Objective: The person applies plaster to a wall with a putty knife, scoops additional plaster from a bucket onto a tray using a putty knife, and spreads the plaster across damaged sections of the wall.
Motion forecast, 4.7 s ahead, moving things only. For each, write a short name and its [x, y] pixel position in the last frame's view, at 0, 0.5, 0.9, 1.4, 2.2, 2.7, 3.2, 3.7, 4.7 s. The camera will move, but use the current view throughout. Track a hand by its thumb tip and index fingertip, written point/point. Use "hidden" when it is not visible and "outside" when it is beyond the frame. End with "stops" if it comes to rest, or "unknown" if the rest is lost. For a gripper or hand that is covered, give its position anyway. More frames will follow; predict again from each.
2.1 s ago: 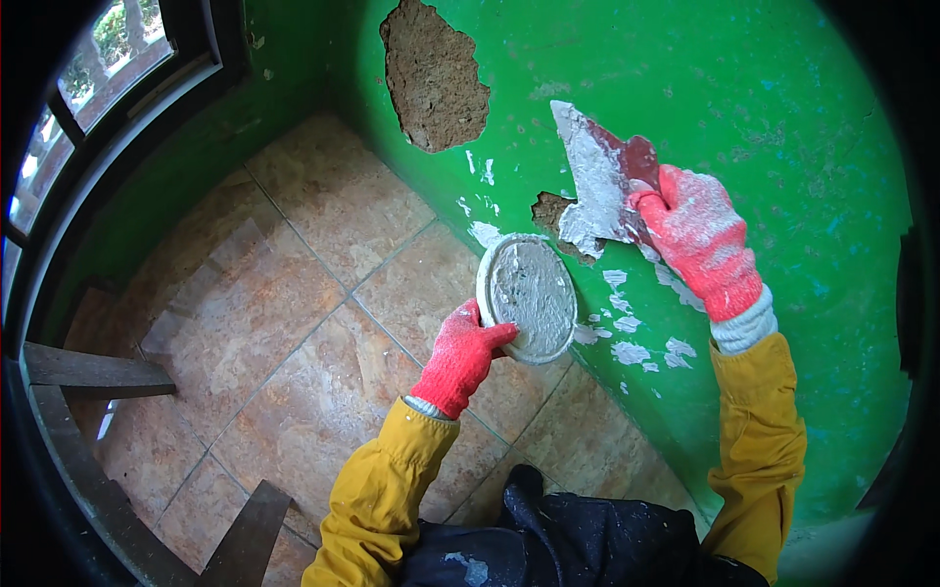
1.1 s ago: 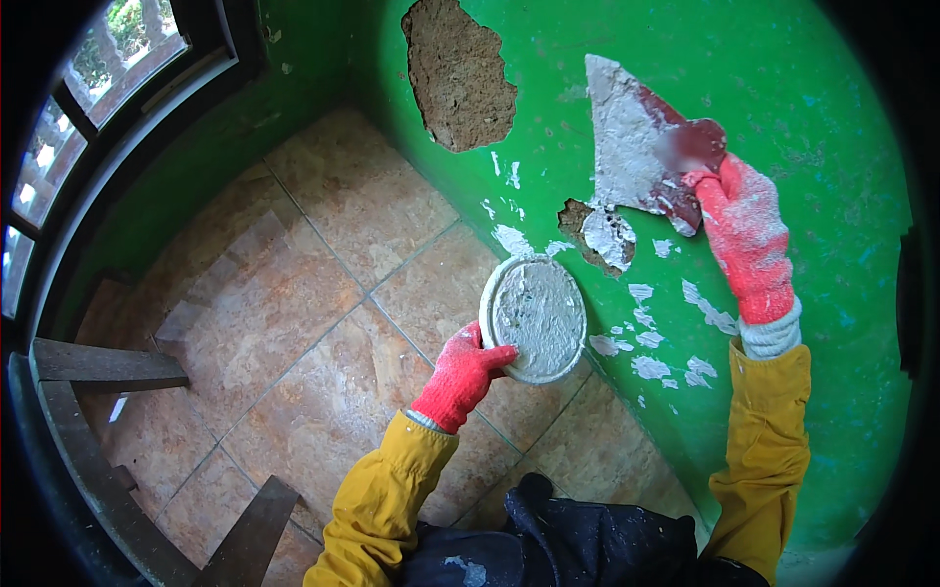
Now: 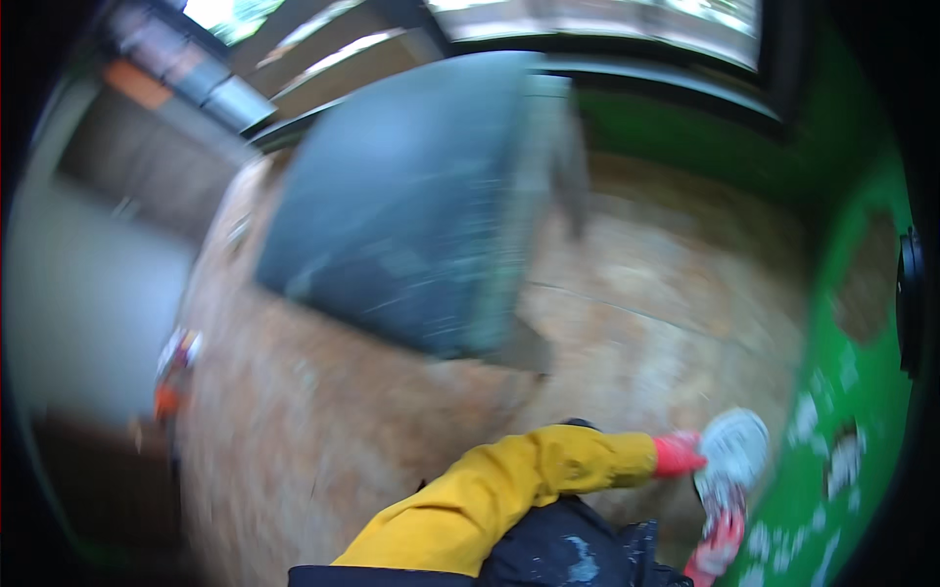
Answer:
round white plastic lid used as plaster tray: [731, 452] hidden hidden hidden hidden hidden hidden hidden [690, 485]
wide red plastic scraper: [720, 502] hidden hidden hidden hidden hidden hidden hidden [663, 525]
white plaster bucket with purple label: hidden [154, 364] [154, 364] [154, 364] [154, 364] [154, 364] [144, 391] [98, 476] [79, 515]
putty knife with black and orange handle: hidden hidden hidden hidden [141, 362] [141, 362] [128, 388] [77, 477] hidden
left hand: [700, 459]/[699, 448] [235, 457]/[243, 449] [164, 469]/[168, 472] [118, 450]/[119, 453] [81, 435]/[83, 438] [98, 406]/[100, 407] [88, 414]/[90, 415] unknown
right hand: [724, 514]/[728, 501] [535, 570]/[549, 538] [67, 449]/[65, 444] [63, 400]/[65, 396] [80, 368]/[84, 369] [105, 370]/[109, 372] [97, 392]/[99, 392] unknown

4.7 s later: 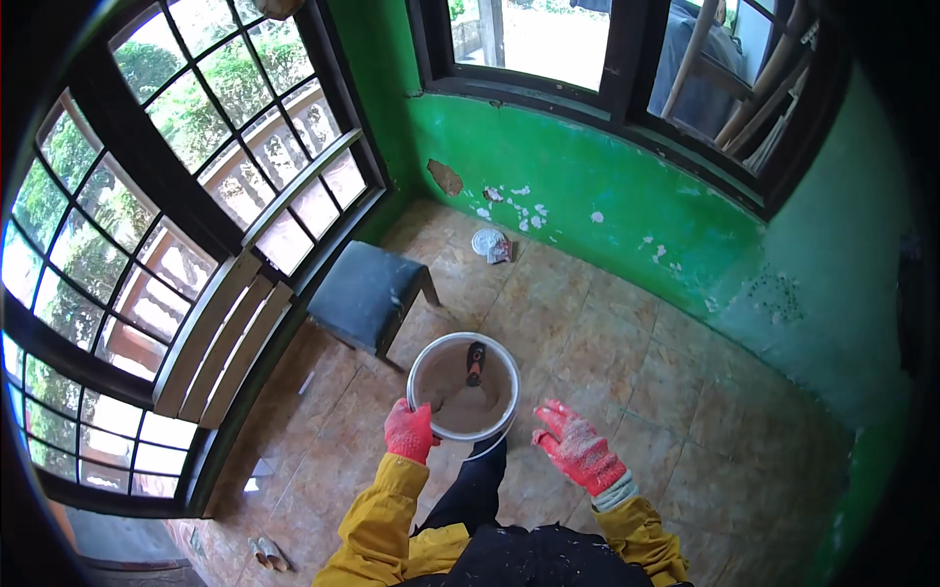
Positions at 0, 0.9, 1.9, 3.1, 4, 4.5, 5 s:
white plaster bucket with purple label: [463, 386] [503, 162] [540, 193] [534, 229] [523, 225] stops
putty knife with black and orange handle: [474, 370] hidden hidden [537, 254] stops
left hand: [430, 404]/[427, 406] [487, 105]/[483, 110] [537, 159]/[536, 160] [529, 210]/[527, 211] [475, 224]/[474, 226] [477, 220]/[478, 222] [481, 217]/[482, 218]
right hand: [543, 436]/[548, 410] [511, 113]/[511, 111] [537, 183]/[541, 187] [531, 222]/[532, 223] [522, 230]/[525, 230] stops

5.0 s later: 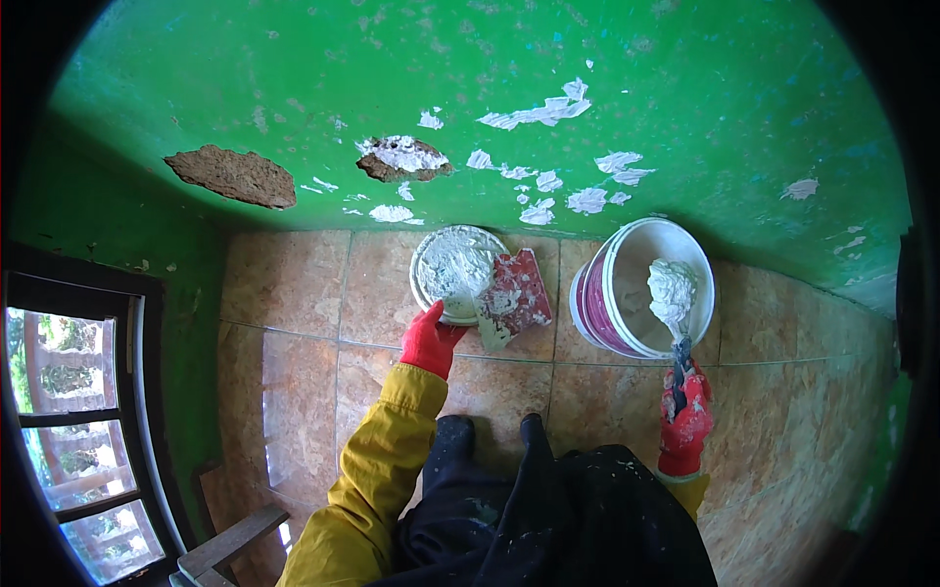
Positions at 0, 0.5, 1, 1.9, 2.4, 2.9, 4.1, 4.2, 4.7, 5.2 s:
round white plastic lid used as plaster tray: [460, 274] [473, 288] [503, 290] [501, 277] [496, 285] [501, 277] [447, 295] [434, 294] [375, 278] [351, 275]
wide red plastic scraper: [513, 296] [510, 340] [514, 383] [480, 389] [467, 395] [469, 392] [494, 349] [485, 340] [434, 311] [383, 308]
putty knife with black and orange handle: [680, 340] [679, 349] [620, 313] [569, 347] [584, 329] [611, 332] [626, 327] [619, 322] [621, 281] [621, 281]
left hand: [440, 303]/[446, 298] [417, 305]/[428, 300] [438, 324]/[432, 288] [399, 318]/[380, 261] [396, 329]/[379, 262] [391, 317]/[380, 259] [357, 334]/[374, 327] [347, 337]/[364, 328] [284, 339]/[296, 321] [252, 329]/[262, 317]
right hand: [693, 381]/[690, 362] [690, 388]/[688, 357] [635, 382]/[638, 331] [581, 397]/[564, 364] [607, 379]/[576, 352] [627, 387]/[607, 368] [619, 343]/[631, 323] [609, 335]/[624, 308] [417, 347]/[419, 342] [356, 345]/[359, 282]

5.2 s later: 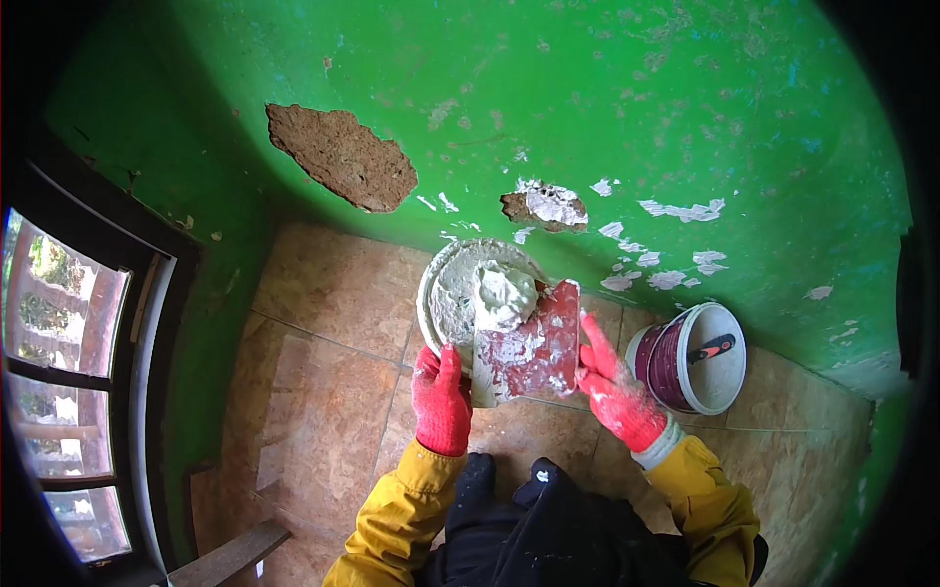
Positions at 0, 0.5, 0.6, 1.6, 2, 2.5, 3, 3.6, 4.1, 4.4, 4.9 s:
round white plastic lid used as plaster tray: [482, 305] [511, 298] [512, 297] [516, 293] [500, 279] [486, 279] [481, 278] [483, 278] [482, 279] [491, 278] [491, 283]
wide red plastic scraper: [529, 345] [528, 356] [529, 354] [514, 260] [496, 194] [485, 178] [488, 183] [459, 167] [511, 165] [524, 173] [567, 176]
left hand: [447, 347]/[456, 335] [455, 328]/[466, 333] [454, 324]/[465, 333] [462, 294]/[476, 292] [449, 281]/[463, 280] [435, 274]/[449, 274] [432, 274]/[446, 273] [434, 274]/[447, 273] [435, 276]/[448, 274] [441, 278]/[455, 276] [443, 282]/[456, 281]
right hand: [579, 377]/[582, 321] [591, 354]/[572, 337] [588, 355]/[567, 338] [577, 260]/[555, 243] [550, 197]/[544, 187] [544, 179]/[537, 163] [546, 190]/[545, 177] [510, 165]/[506, 151] [572, 185]/[571, 191] [581, 193]/[579, 194] [617, 207]/[625, 216]

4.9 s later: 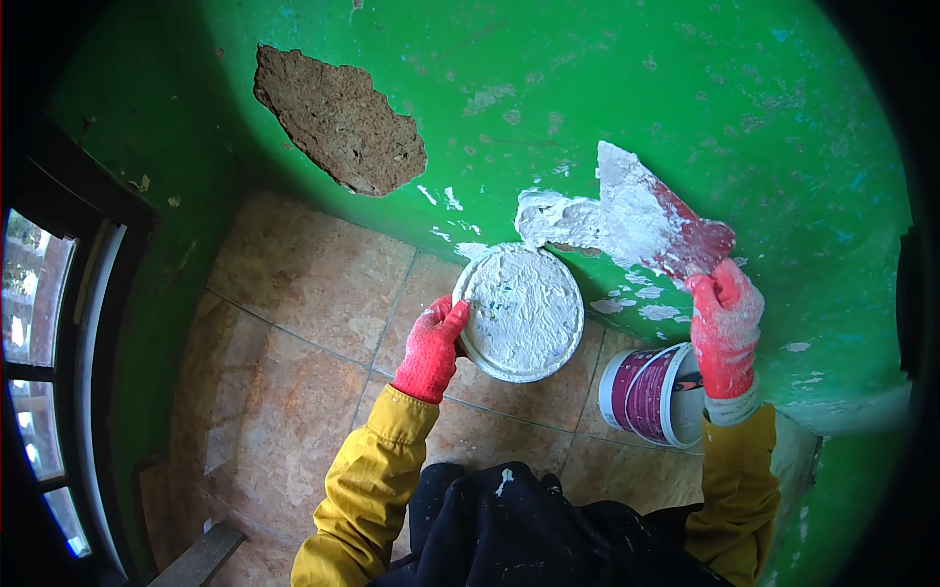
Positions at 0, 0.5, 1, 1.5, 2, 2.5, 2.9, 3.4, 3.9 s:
round white plastic lid used as plaster tray: [519, 313] [515, 312] [504, 311] [507, 311] [510, 314] [532, 317] [542, 319] [531, 319] [532, 311]
wide red plastic scraper: [654, 220] [559, 210] [575, 228] [558, 232] [617, 258] [640, 250] [633, 260] [656, 275] [622, 250]
left hand: [462, 303]/[474, 302] [463, 311]/[473, 307] [455, 310]/[466, 309] [457, 313]/[467, 309] [460, 315]/[470, 311] [481, 315]/[490, 311] [491, 319]/[500, 315] [478, 318]/[488, 315] [478, 309]/[486, 305]
right hand: [702, 273]/[708, 286] [621, 247]/[622, 247] [638, 278]/[637, 258] [613, 253]/[611, 232] [672, 274]/[669, 253] [687, 265]/[687, 242] [679, 274]/[678, 253] [695, 297]/[698, 278] [660, 266]/[663, 250]

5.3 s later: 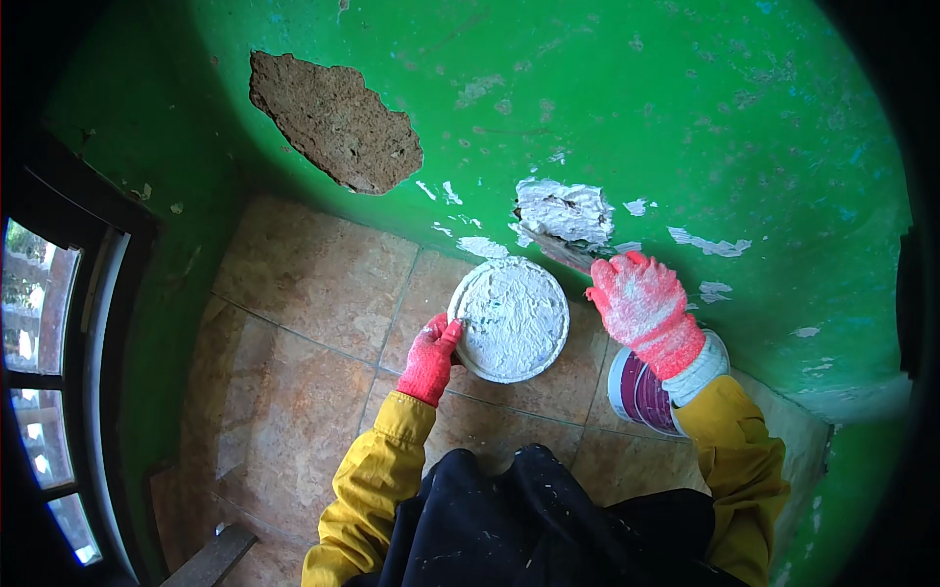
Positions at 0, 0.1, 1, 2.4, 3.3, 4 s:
round white plastic lid used as plaster tray: [508, 320] [511, 318] [510, 307] [543, 310] [549, 313] hidden
wide red plastic scraper: [561, 249] [559, 241] [581, 207] [663, 257] [643, 247] [697, 262]
left hand: [455, 323]/[463, 316] [457, 322]/[465, 315] [454, 308]/[465, 304] [488, 312]/[496, 308] [496, 315]/[503, 309] unknown
right hand: [595, 294]/[605, 275] [602, 278]/[613, 262] [629, 207]/[632, 190] [701, 266]/[702, 259] [676, 258]/[679, 253] [733, 271]/[735, 255]

